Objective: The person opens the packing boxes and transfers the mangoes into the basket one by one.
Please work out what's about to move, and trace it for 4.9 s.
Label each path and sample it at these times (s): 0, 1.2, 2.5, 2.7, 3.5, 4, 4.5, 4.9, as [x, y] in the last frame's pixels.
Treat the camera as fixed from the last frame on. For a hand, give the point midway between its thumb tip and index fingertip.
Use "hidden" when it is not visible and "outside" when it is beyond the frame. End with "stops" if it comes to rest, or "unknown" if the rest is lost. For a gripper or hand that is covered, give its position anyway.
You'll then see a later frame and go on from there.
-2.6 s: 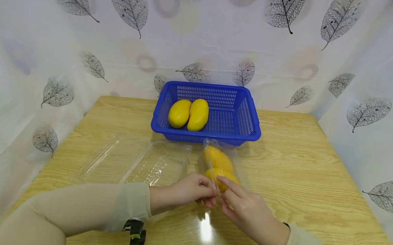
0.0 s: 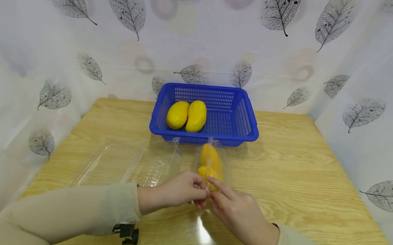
right hand: [211, 198] [211, 198] [214, 198] [215, 198] [219, 198] stops

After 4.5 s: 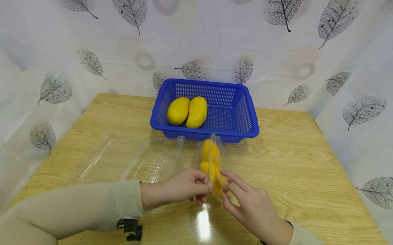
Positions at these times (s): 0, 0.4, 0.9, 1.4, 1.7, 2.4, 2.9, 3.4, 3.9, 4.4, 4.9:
clear plastic clamshell box: [212, 167] [213, 168] [212, 176] [214, 175] stops
left hand: [210, 194] [213, 193] [217, 164] [223, 142] [226, 121] [172, 157] [180, 162] [194, 148] [214, 143] [217, 143] [218, 143]
right hand: [224, 194] [223, 194] [224, 196] [226, 196] [227, 197] [229, 198] [227, 199] [227, 197] [225, 198] [227, 156] [221, 140]

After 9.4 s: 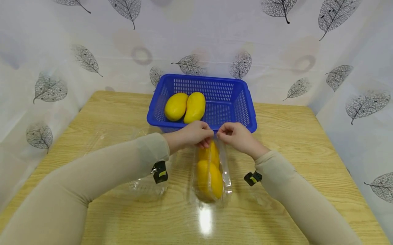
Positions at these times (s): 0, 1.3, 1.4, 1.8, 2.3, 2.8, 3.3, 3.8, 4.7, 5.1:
clear plastic clamshell box: [212, 170] [220, 170] [220, 170] [220, 171] [218, 172] [216, 171] [220, 168] [227, 169] stops
large orange-yellow mango: [209, 180] [202, 178] [202, 179] [197, 183] [195, 182] [192, 181] [197, 180] [205, 178] stops
orange-yellow mango: [209, 152] [206, 154] [205, 155] [198, 157] [196, 157] [195, 157] [200, 157] [207, 156] stops
left hand: [211, 137] [196, 135] [194, 135] [185, 139] [184, 140] [180, 141] [183, 142] [190, 141] [188, 144] [181, 149]
right hand: [218, 136] [244, 135] [244, 135] [246, 137] [249, 137] [252, 136] [263, 138] [270, 144] [264, 153] [262, 155]

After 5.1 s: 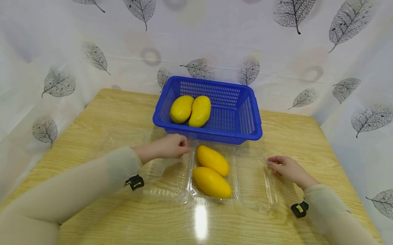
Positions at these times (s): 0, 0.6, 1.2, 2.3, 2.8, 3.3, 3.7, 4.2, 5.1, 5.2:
clear plastic clamshell box: [236, 175] [230, 168] stops
left hand: [187, 151] [167, 113] stops
right hand: [267, 162] [265, 164] [260, 158] [202, 179] [203, 180] [205, 179] [207, 177] [207, 175] [207, 172] [208, 172]

